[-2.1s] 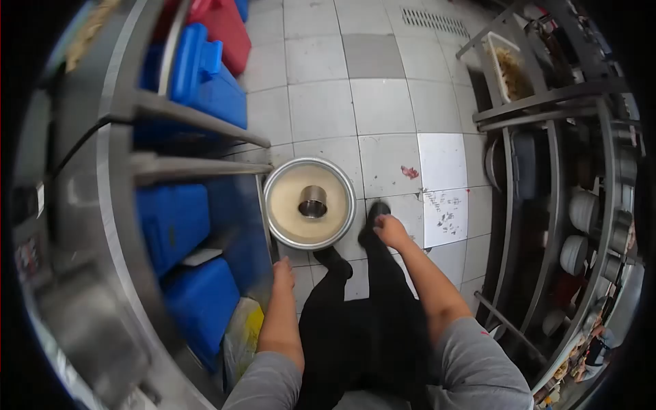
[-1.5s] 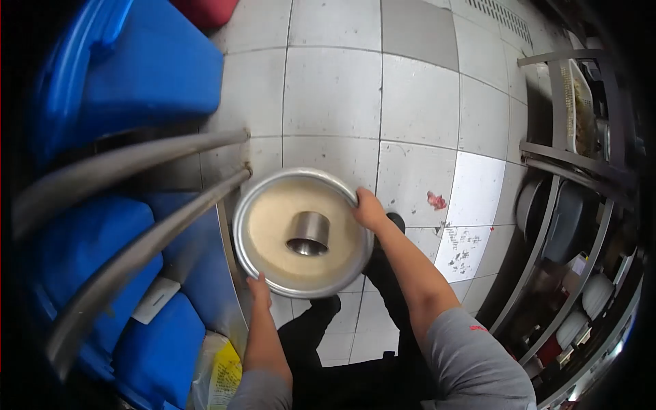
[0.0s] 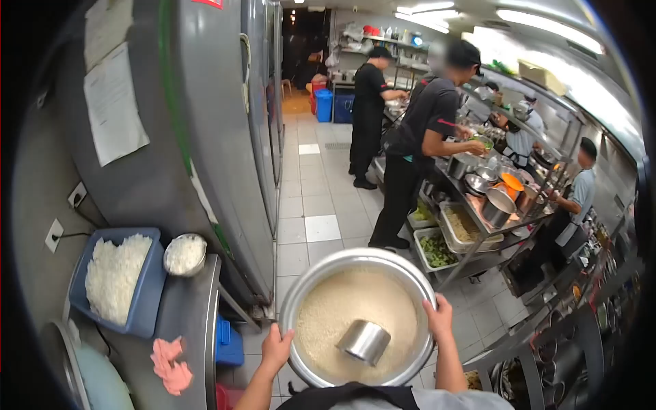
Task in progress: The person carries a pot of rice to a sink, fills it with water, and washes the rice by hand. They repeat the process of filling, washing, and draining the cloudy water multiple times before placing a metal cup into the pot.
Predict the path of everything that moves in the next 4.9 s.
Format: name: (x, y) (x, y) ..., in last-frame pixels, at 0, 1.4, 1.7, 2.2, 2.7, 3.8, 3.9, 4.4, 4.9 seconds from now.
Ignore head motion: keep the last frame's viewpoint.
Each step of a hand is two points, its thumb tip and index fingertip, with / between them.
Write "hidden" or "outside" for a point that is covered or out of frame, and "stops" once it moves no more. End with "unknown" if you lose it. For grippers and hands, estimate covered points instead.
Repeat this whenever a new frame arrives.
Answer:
large metal pot of rice: (358, 321) (310, 106) (311, 98) (304, 86) (303, 80) (301, 71) stops
stainless steel cup: (365, 341) (314, 129) (314, 118) (307, 102) (305, 93) (302, 81) stops
left hand: (291, 331)/(281, 330) (289, 117)/(286, 120) (294, 105)/(291, 108) (290, 95)/(288, 97) (292, 83)/(290, 86) (292, 74)/(292, 77) stops
right hand: (423, 302)/(427, 297) (330, 105)/(333, 106) (332, 100)/(334, 102) (318, 86)/(321, 87) (318, 82)/(319, 83) (311, 72)/(312, 73) stops

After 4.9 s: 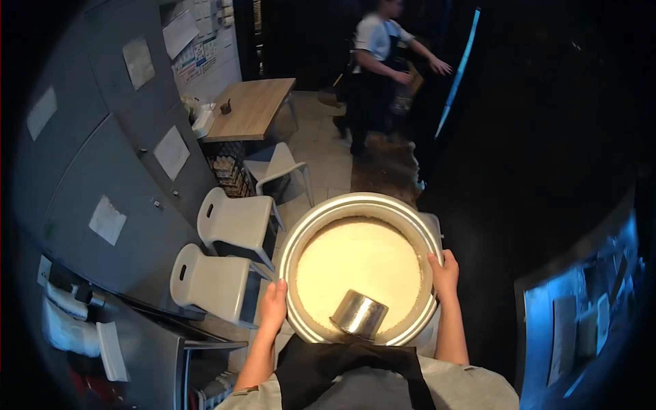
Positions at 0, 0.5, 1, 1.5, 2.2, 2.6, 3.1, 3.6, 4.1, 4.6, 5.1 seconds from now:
large metal pot of rice: (361, 272) (362, 155) (377, 113) (390, 100) (418, 107) (424, 121) (460, 122) (480, 125) (497, 143) (507, 152) (506, 155)
stainless steel cup: (360, 314) (356, 181) (372, 131) (379, 108) (402, 100) (410, 110) (450, 117) (473, 120) (491, 135) (501, 145) (499, 148)
left hand: (283, 282)/(284, 290) (306, 153)/(304, 165) (332, 112)/(332, 122) (356, 89)/(355, 97) (405, 87)/(400, 92) (429, 103)/(428, 107) (451, 104)/(453, 106) (474, 110)/(473, 112) (501, 131)/(499, 134) (509, 141)/(508, 142) (505, 146)/(510, 150)
right hand: (430, 256)/(435, 257) (412, 156)/(416, 161) (413, 114)/(417, 119) (421, 107)/(425, 113) (431, 124)/(438, 133) (419, 136)/(417, 142) (473, 141)/(474, 149) (493, 142)/(492, 148) (504, 160)/(499, 161) (513, 166)/(509, 169) (513, 167)/(510, 170)

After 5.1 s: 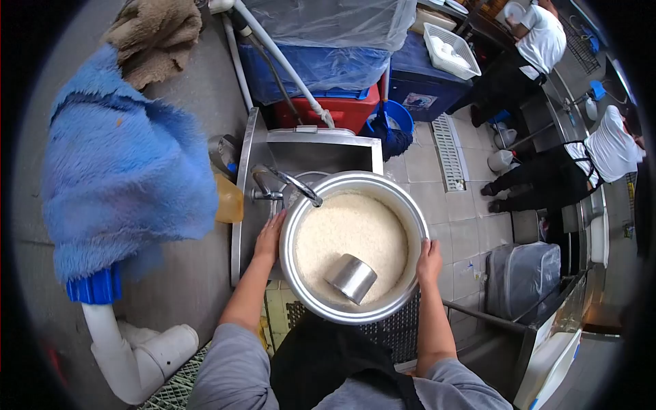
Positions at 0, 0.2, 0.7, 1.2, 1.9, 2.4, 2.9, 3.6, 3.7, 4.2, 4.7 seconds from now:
stainless steel cup: (352, 278) (350, 278) (350, 278) (350, 278) (352, 277) (341, 220) (339, 213) (354, 214) (361, 219) outside (51, 111)
left hand: (279, 229)/(283, 210) (283, 234)/(282, 212) (293, 229)/(285, 225) (288, 232)/(278, 229) (331, 271)/(338, 252) (319, 220)/(322, 211) (317, 218)/(314, 203) (322, 219)/(327, 216) (331, 216)/(335, 213) (323, 257)/(313, 238) (326, 260)/(296, 240)
right hand: (427, 240)/(428, 246) (427, 240)/(428, 245) (338, 213)/(336, 208) (335, 195)/(335, 195) (325, 217)/(327, 215) (343, 220)/(334, 217) (361, 221)/(364, 202) (357, 242)/(368, 202) (367, 251)/(375, 216) unknown

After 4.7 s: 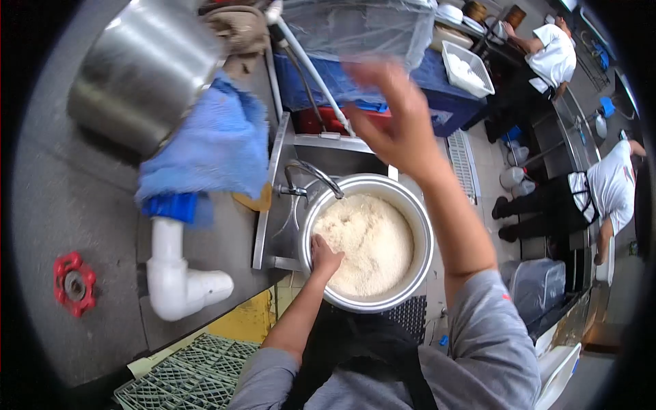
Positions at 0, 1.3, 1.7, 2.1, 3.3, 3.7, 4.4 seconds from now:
left hand: (342, 252)/(316, 232) (361, 236)/(352, 238) (372, 211)/(363, 198) (349, 241)/(340, 242) (337, 243)/(325, 237) (351, 264)/(353, 265) (345, 233)/(361, 231)
right hand: (358, 115)/(344, 89) (379, 245)/(380, 246) (386, 225)/(385, 222) (379, 253)/(381, 255) (381, 238)/(389, 232) (374, 263)/(377, 261) (361, 245)/(359, 232)

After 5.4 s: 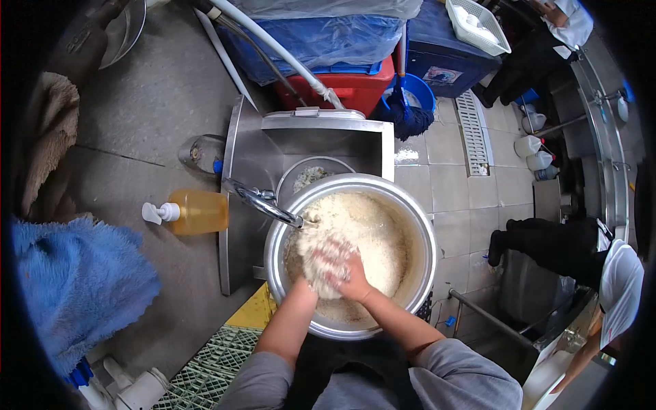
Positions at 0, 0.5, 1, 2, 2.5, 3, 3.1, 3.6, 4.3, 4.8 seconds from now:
left hand: (323, 230)/(333, 227) (328, 226)/(333, 216) (340, 251)/(340, 251) (334, 263)/(337, 259) (324, 273)/(338, 275) (348, 271)/(351, 255) (337, 267)/(344, 253) (320, 253)/(331, 244) (298, 241)/(320, 237) (327, 244)/(343, 235)
right hand: (332, 259)/(327, 244) (334, 226)/(335, 217) (359, 252)/(362, 247) (351, 259)/(349, 245) (367, 251)/(371, 253) (345, 279)/(341, 258) (337, 286)/(331, 264) (331, 264)/(335, 248) (385, 222)/(386, 215) (336, 253)/(332, 232)

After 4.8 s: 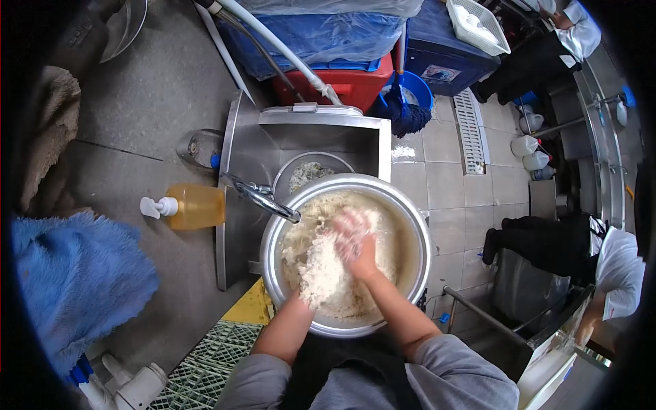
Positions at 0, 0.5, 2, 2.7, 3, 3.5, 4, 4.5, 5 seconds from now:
left hand: (323, 239)/(339, 231) (315, 238)/(314, 232) (324, 279)/(303, 257) (331, 280)/(321, 274) (337, 277)/(346, 275) (317, 252)/(335, 253) (317, 259)/(343, 253) (312, 244)/(331, 239) (336, 267)/(341, 248)
right hand: (333, 248)/(329, 227) (367, 228)/(377, 224) (380, 266)/(383, 256) (372, 277)/(375, 273) (357, 275)/(356, 269) (348, 254)/(354, 244) (329, 286)/(322, 265) (321, 269)/(326, 246) (340, 258)/(339, 239)

